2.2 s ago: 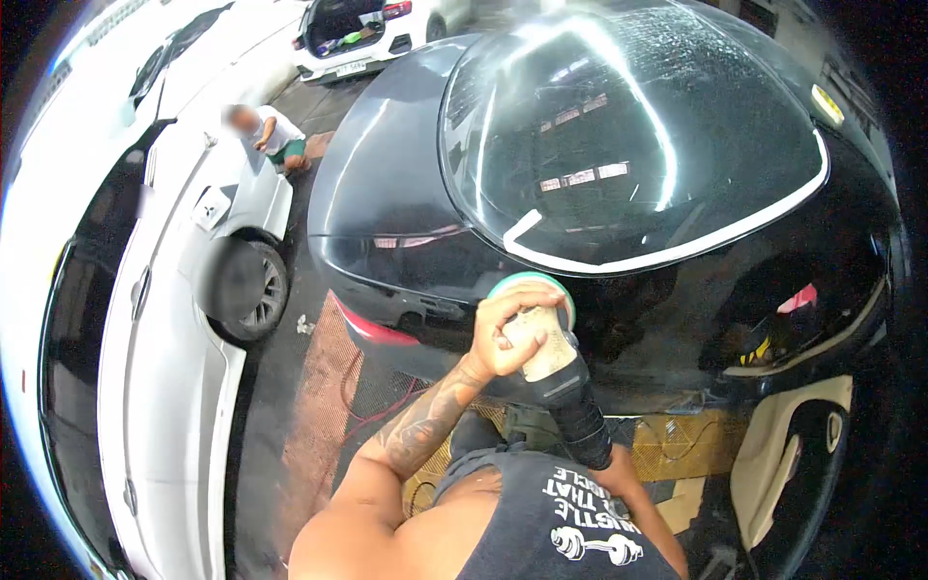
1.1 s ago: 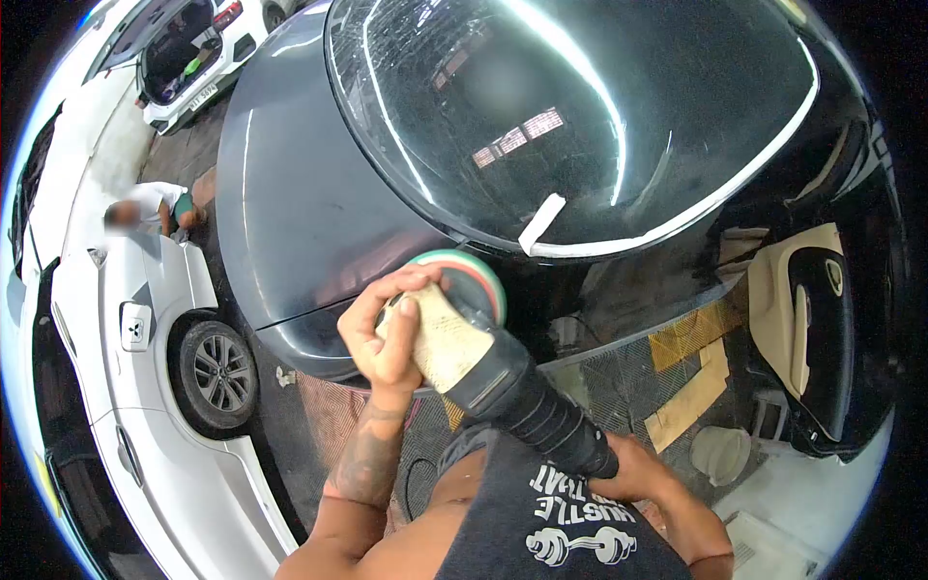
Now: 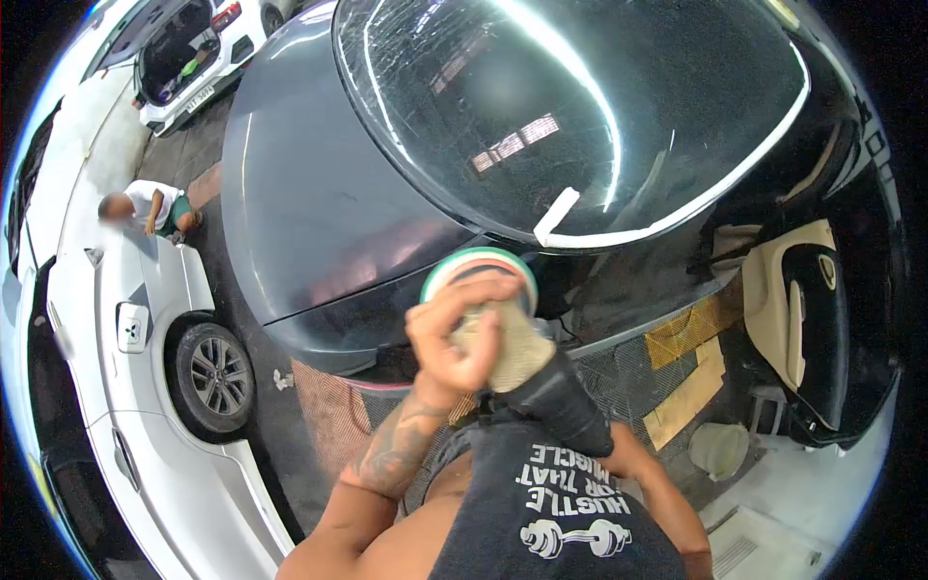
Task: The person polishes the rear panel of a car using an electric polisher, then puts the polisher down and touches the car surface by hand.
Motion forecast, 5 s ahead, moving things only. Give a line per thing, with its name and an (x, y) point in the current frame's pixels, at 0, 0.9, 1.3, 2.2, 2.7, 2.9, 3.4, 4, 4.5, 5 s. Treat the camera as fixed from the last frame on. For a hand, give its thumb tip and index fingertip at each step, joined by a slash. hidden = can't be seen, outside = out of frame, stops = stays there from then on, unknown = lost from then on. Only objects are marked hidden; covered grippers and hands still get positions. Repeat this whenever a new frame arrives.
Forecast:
black electric polisher with green pad: (532, 374) (652, 348) (601, 360) (403, 370) (480, 374) (416, 386) (515, 375) (415, 392) (465, 363) (517, 367)
left hand: (492, 312)/(505, 290) (708, 334)/(725, 304) (650, 329)/(660, 311) (339, 291)/(358, 274) (425, 294)/(441, 271) (333, 328)/(342, 300) (486, 325)/(507, 282) (342, 339)/(360, 313) (416, 281)/(443, 261) (500, 284)/(516, 266)
right hand: (582, 461)/(583, 433) (600, 420)/(621, 407) (572, 432)/(594, 419) (501, 503)/(508, 467) (537, 495)/(541, 475) (522, 487)/(521, 459) (538, 496)/(547, 471) (512, 496)/(512, 466) (526, 482)/(534, 463) (536, 489)/(553, 465)

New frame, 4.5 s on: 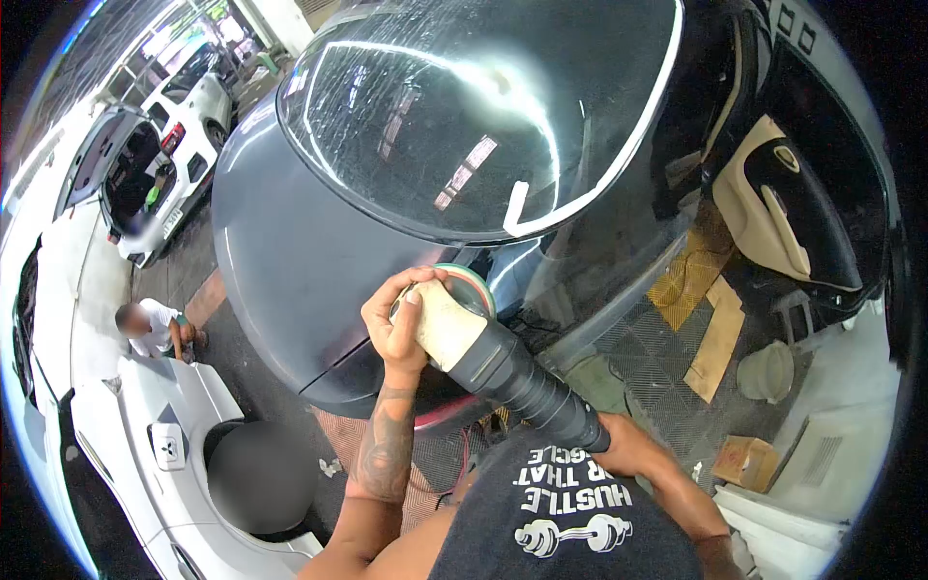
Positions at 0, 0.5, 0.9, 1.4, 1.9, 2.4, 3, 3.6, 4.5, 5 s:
black electric polisher with green pad: (483, 354) (530, 345) (466, 385) (468, 399) (488, 384) (426, 424) (435, 432) (419, 431) (365, 437) (386, 428)
left hand: (416, 290)/(434, 270) (482, 267)/(491, 252) (391, 324)/(404, 306) (396, 344)/(410, 323) (414, 343)/(422, 327) (346, 386)/(355, 373) (374, 392)/(381, 376) (354, 390)/(371, 374) (298, 380)/(316, 362) (321, 366)/(342, 346)
right hand: (583, 452)/(584, 433) (596, 458)/(604, 433) (567, 475)/(566, 455) (552, 485)/(557, 466) (563, 488)/(580, 449) (491, 520)/(519, 489) (493, 531)/(520, 501) (499, 521)/(509, 503) (465, 544)/(473, 506) (474, 540)/(486, 506)

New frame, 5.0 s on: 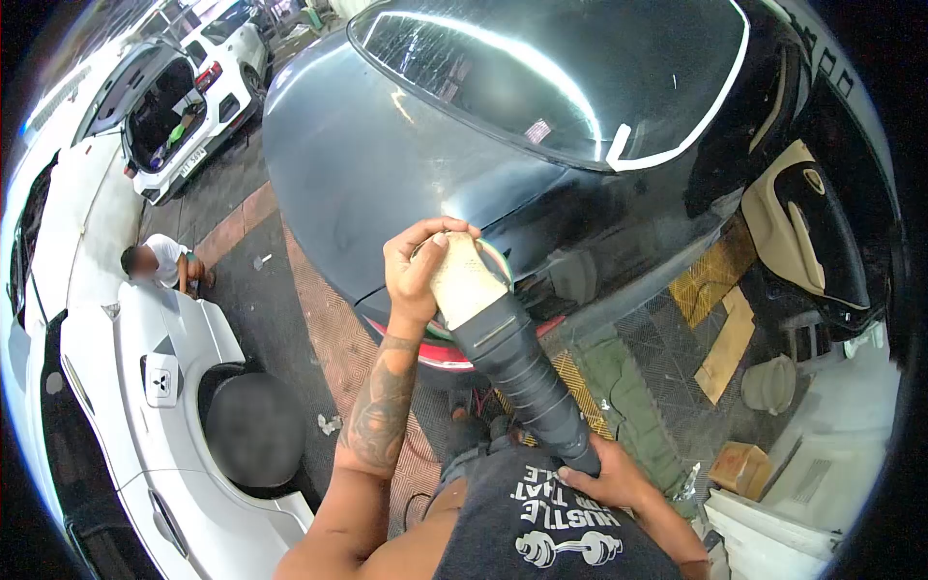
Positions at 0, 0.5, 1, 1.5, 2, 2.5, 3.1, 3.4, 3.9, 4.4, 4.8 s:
black electric polisher with green pad: (490, 329) (492, 323) (518, 310) (554, 294) (451, 346) (550, 306) (509, 318) (566, 291) (447, 349) (635, 323) (517, 370)
left hand: (439, 239)/(460, 226) (435, 239)/(456, 226) (473, 216)/(496, 208) (523, 192)/(547, 192) (386, 270)/(412, 253) (525, 208)/(549, 206) (466, 229)/(489, 219) (544, 192)/(562, 191) (371, 272)/(393, 253) (683, 266)/(683, 255) (533, 344)/(550, 326)
right hand: (558, 477)/(565, 441) (568, 473)/(574, 439) (577, 465)/(580, 439) (591, 453)/(595, 429) (549, 478)/(555, 441) (575, 465)/(578, 442) (570, 464)/(577, 437) (584, 453)/(583, 434) (546, 472)/(552, 438) (587, 412)/(590, 410) (512, 444)/(526, 424)

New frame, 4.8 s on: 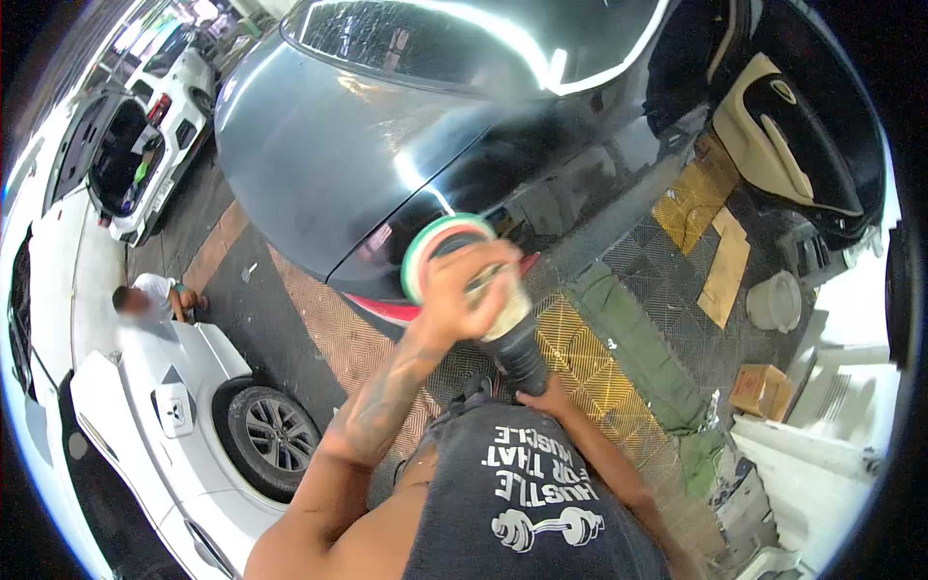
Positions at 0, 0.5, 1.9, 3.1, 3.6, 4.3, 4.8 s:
black electric polisher with green pad: (500, 316) (506, 324) (521, 184) (626, 192) (607, 221) (643, 196) (673, 168)
left hand: (499, 280)/(513, 258) (511, 289)/(522, 270) (456, 104)/(468, 99) (628, 100)/(625, 98) (615, 142)/(610, 136) (666, 121)/(651, 116) (694, 106)/(696, 97)
right hand: (516, 396)/(528, 373) (522, 401)/(529, 380) (633, 324)/(628, 299) (651, 322)/(650, 310) (630, 323)/(639, 314) (664, 278)/(662, 255) (673, 252)/(674, 238)

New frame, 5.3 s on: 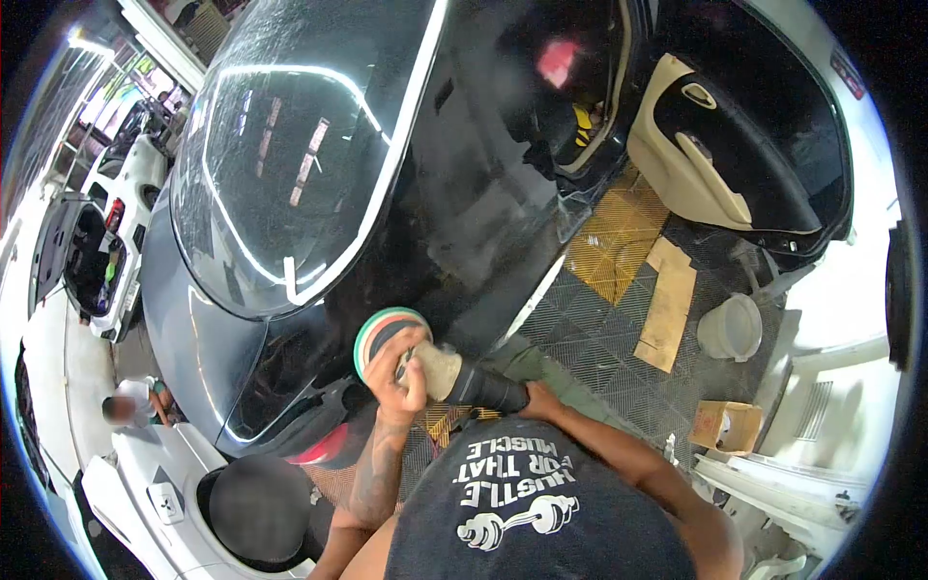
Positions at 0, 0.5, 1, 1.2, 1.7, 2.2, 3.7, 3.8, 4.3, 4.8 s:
black electric polisher with green pad: (447, 377) (548, 266) (455, 365) (414, 407) (473, 375) (567, 265) (447, 349) (462, 347) (520, 316) (385, 437)
left hand: (414, 355)/(416, 336) (568, 205)/(569, 196) (450, 345)/(452, 327) (389, 402)/(391, 385) (473, 350)/(478, 334) (600, 212)/(598, 203) (407, 327)/(406, 309) (423, 320)/(416, 301) (531, 274)/(526, 259) (351, 445)/(344, 429)
right hand: (508, 418)/(518, 388) (539, 357)/(543, 349) (478, 427)/(484, 405) (458, 452)/(470, 424) (484, 435)/(493, 406) (551, 353)/(551, 342) (527, 378)/(525, 353) (531, 376)/(533, 357) (541, 388)/(542, 373) (442, 474)/(445, 444)

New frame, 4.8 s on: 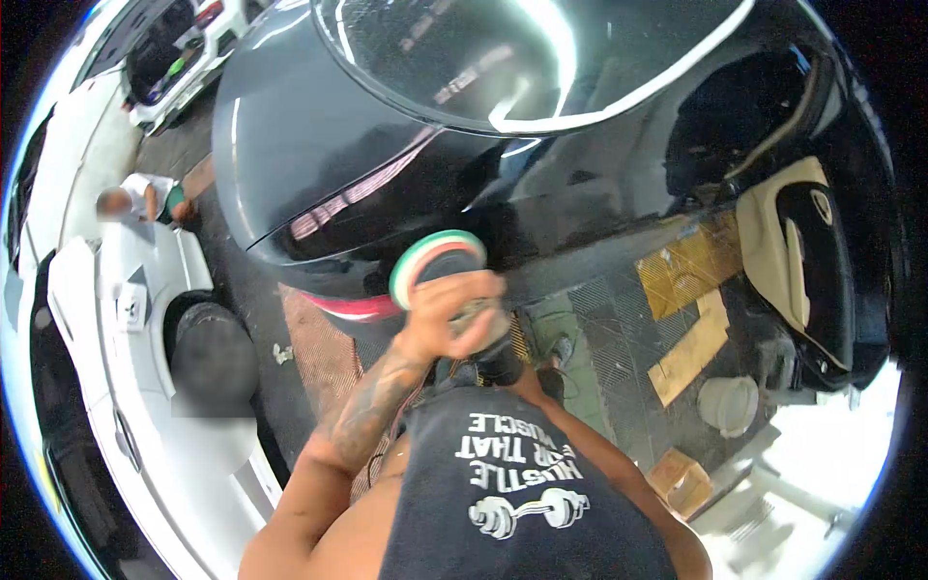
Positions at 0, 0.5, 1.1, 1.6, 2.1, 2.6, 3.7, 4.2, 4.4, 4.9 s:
black electric polisher with green pad: (476, 322) (496, 322) (457, 324) (344, 348) (349, 344) (337, 343) (349, 348) (394, 357) (349, 357) (422, 352)
left hand: (483, 311)/(493, 288) (506, 307)/(516, 284) (450, 320)/(458, 301) (297, 339)/(302, 325) (297, 330)/(307, 315) (289, 325)/(300, 310) (307, 326)/(319, 310) (393, 348)/(406, 336) (322, 350)/(329, 337) (439, 344)/(448, 332)
right hand: (488, 389)/(499, 360) (494, 393)/(508, 371) (462, 383)/(470, 362) (390, 400)/(401, 390) (385, 397)/(395, 396) (374, 408)/(387, 403) (397, 406)/(408, 407) (379, 409)/(396, 383) (382, 406)/(399, 382) (389, 407)/(406, 383)

